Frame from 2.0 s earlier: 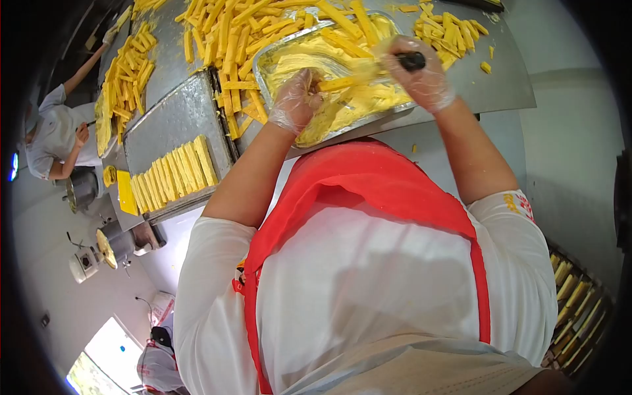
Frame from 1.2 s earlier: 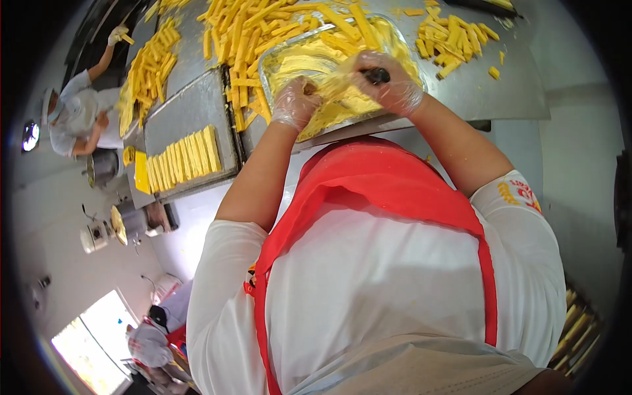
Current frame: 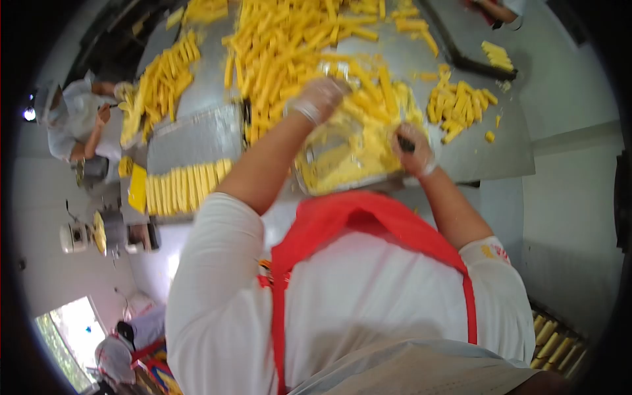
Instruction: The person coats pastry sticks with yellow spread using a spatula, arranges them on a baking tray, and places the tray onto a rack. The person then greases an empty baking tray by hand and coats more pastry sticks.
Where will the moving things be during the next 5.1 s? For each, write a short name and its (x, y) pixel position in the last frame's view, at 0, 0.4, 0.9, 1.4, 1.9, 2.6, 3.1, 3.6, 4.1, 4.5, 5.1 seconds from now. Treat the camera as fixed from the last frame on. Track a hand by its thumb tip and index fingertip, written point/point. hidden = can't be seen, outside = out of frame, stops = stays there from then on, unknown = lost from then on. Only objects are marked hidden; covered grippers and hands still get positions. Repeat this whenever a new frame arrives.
black-handled spatula: (400, 141) (403, 138) (395, 122) (410, 120) (381, 145) (395, 131) (429, 151) (425, 131) (386, 123) (378, 132) (393, 127)
yellow pastry stick: (366, 84) (367, 81) (340, 135) (354, 146) (345, 149) (237, 182) stops
yellow pastry stick: hidden hidden hidden hidden hidden (364, 87) (365, 80) (346, 119) (348, 134) (346, 140) (297, 128)
left hand: (336, 97)/(345, 93) (346, 95)/(355, 85) (319, 140)/(319, 130) (338, 156)/(337, 147) (337, 163)/(329, 154) (230, 197)/(220, 191) (342, 67)/(350, 52) (331, 119)/(333, 108) (333, 151)/(331, 137) (333, 158)/(337, 148) (275, 150)/(270, 141)
right hand: (393, 137)/(399, 137) (396, 137)/(403, 138) (392, 122)/(397, 119) (402, 119)/(409, 119) (378, 141)/(382, 141) (386, 129)/(391, 129) (430, 151)/(434, 152) (425, 128)/(428, 128) (381, 119)/(385, 117) (372, 130)/(377, 130) (385, 127)/(389, 127)

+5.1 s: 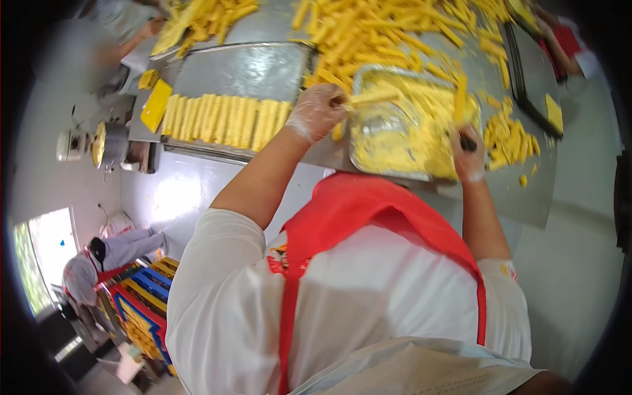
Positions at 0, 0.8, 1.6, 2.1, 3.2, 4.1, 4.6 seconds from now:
black-handled spatula: (462, 138) (453, 141) (506, 189) (476, 132) (468, 168) (439, 183) (439, 183)
yellow pastry stick: (371, 98) (186, 60) (182, 75) stops
yellow pastry stick: (460, 99) (460, 99) (471, 108) (416, 126) (338, 82) (177, 76) (188, 76)
left hand: (345, 111)/(341, 100) (205, 49)/(195, 37) (467, 88)/(477, 89) (403, 131)/(402, 116) (319, 103)/(314, 96) (179, 88)/(171, 81) (185, 167)/(172, 143)
right hand: (455, 134)/(459, 136) (449, 135)/(453, 137) (509, 191)/(512, 191) (474, 131)/(477, 126) (463, 165)/(466, 164) (464, 204)/(463, 183) (448, 76)/(444, 55)

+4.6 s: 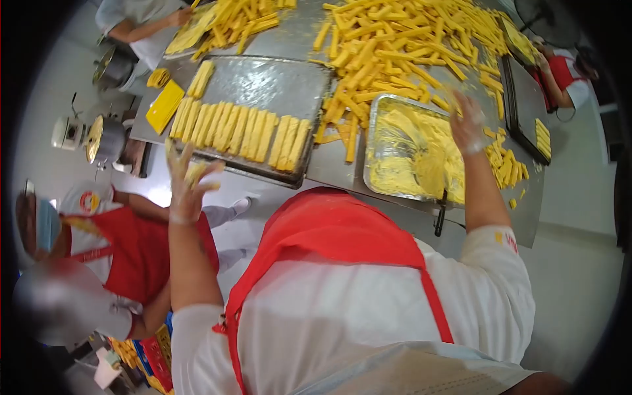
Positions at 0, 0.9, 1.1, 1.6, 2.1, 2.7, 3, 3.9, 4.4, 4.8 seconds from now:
bunch of yellow pastry sticks: hidden (376, 49) (387, 47) (368, 74) (403, 96) (392, 122) stops
left hand: (207, 170)/(194, 143) (226, 275)/(226, 271) (227, 276)/(227, 272) (224, 270)/(222, 267) (227, 264)/(224, 259) (228, 270)/(226, 267) (230, 274)/(227, 271) (238, 282)/(236, 278) (234, 269)/(231, 265) (234, 270)/(232, 267)
right hand: (456, 109)/(455, 91) (383, 57)/(370, 48) (402, 49)/(396, 39) (377, 77)/(370, 60) (398, 88)/(401, 81) (391, 90)/(386, 80) (404, 85)/(401, 73) (397, 61)/(392, 50) (401, 86)/(412, 98) (417, 82)/(425, 104)

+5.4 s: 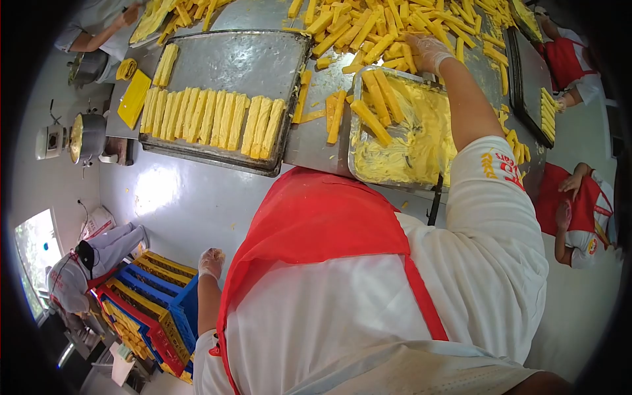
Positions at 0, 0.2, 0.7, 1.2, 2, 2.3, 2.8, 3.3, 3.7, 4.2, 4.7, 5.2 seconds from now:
black-handled spatula: (438, 191) (438, 191) (438, 191) (438, 191) (438, 191) (438, 191) (438, 191) (438, 191) (438, 191) (438, 191) (462, 169) (457, 164)
bunch of yellow pastry sticks: (409, 54) (415, 58) (437, 29) (413, 59) (399, 96) stops
bunch of yellow pastry sticks: hidden hidden hidden hidden hidden hidden (359, 36) (448, 32) (418, 90) (423, 101) stops
yellow pastry stick: (371, 122) (371, 122) (371, 122) (371, 122) (371, 122) (371, 122) (371, 122) (371, 122) (371, 122) (376, 128) (395, 145) (415, 157)
left hand: (222, 258)/(220, 253) (223, 260)/(220, 256) (221, 254)/(218, 250) (220, 247)/(217, 244) (215, 265)/(212, 262) (219, 268)/(217, 264) (222, 262)/(218, 257) (200, 259)/(198, 257) (129, 169)/(125, 158) (357, 118)/(369, 104) (381, 143)/(387, 130) (408, 166)/(409, 151)
right hand: (423, 61)/(410, 36) (432, 67)/(424, 43) (467, 42)/(454, 18) (423, 90)/(441, 59) (470, 67)/(469, 56) (448, 52)/(453, 45) (376, 33)/(363, 22) (456, 58)/(458, 39) (422, 106)/(438, 82) (449, 233)/(455, 214) (460, 171)/(467, 168) (461, 169)/(464, 171)

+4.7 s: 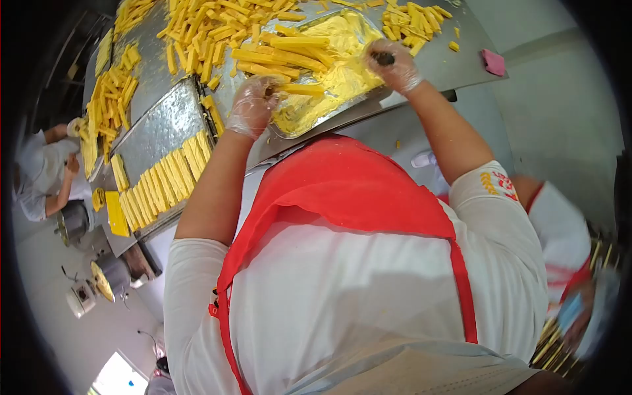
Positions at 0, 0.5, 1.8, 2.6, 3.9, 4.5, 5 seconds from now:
black-handled spatula: (373, 59) (361, 59) (388, 57) (375, 58) (373, 48) (381, 57) (376, 61)
yellow pastry stick: (298, 90) (325, 85) (211, 86) (125, 165) stops
yellow pastry stick: hidden hidden hidden (254, 71) (340, 73) (304, 78) (130, 158)
left hand: (278, 96)/(275, 83) (318, 94)/(308, 83) (202, 110)/(196, 114) (194, 77)/(191, 61) (329, 87)/(328, 75) (288, 97)/(282, 91) (129, 174)/(126, 178)
right hand: (366, 60)/(369, 53) (359, 56)/(365, 55) (377, 56)/(380, 54) (365, 57)/(366, 54) (373, 44)/(379, 44) (376, 56)/(380, 54) (365, 60)/(367, 57)

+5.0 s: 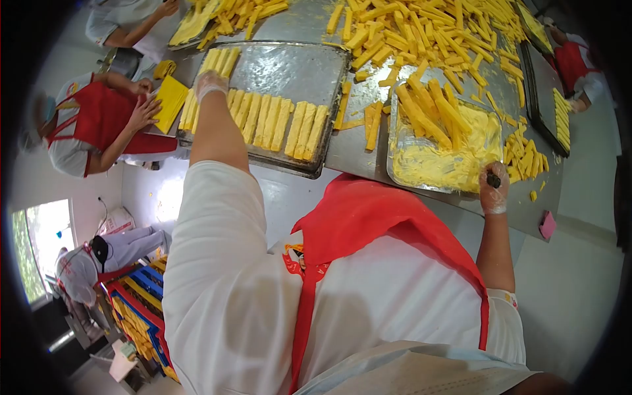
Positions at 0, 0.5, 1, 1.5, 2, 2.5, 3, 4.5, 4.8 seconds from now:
black-handled spatula: (489, 177) (488, 176) (506, 142) (505, 162) (500, 181) (498, 173) (491, 172) (489, 168) (504, 173)
yellow pastry stick: hidden (426, 99) (455, 141) (463, 162) (460, 168) (282, 65) (235, 69) (240, 68) (240, 68)
yellow pastry stick: hidden hidden hidden hidden hidden hidden hidden (419, 117) (441, 135)
left hand: (219, 77)/(212, 77) (420, 87)/(427, 73) (445, 137)/(451, 128) (453, 169)/(454, 152) (447, 176)/(446, 168) (273, 77)/(266, 75) (215, 82)/(211, 77) (374, 62)/(377, 49) (447, 120)/(455, 113)
right hand: (486, 172)/(489, 173) (483, 175)/(487, 174) (504, 146)/(507, 140) (499, 160)/(501, 158) (499, 179)/(500, 181) (493, 169)/(496, 171) (485, 168)/(489, 168) (485, 165)/(489, 166) (500, 168)/(503, 167)

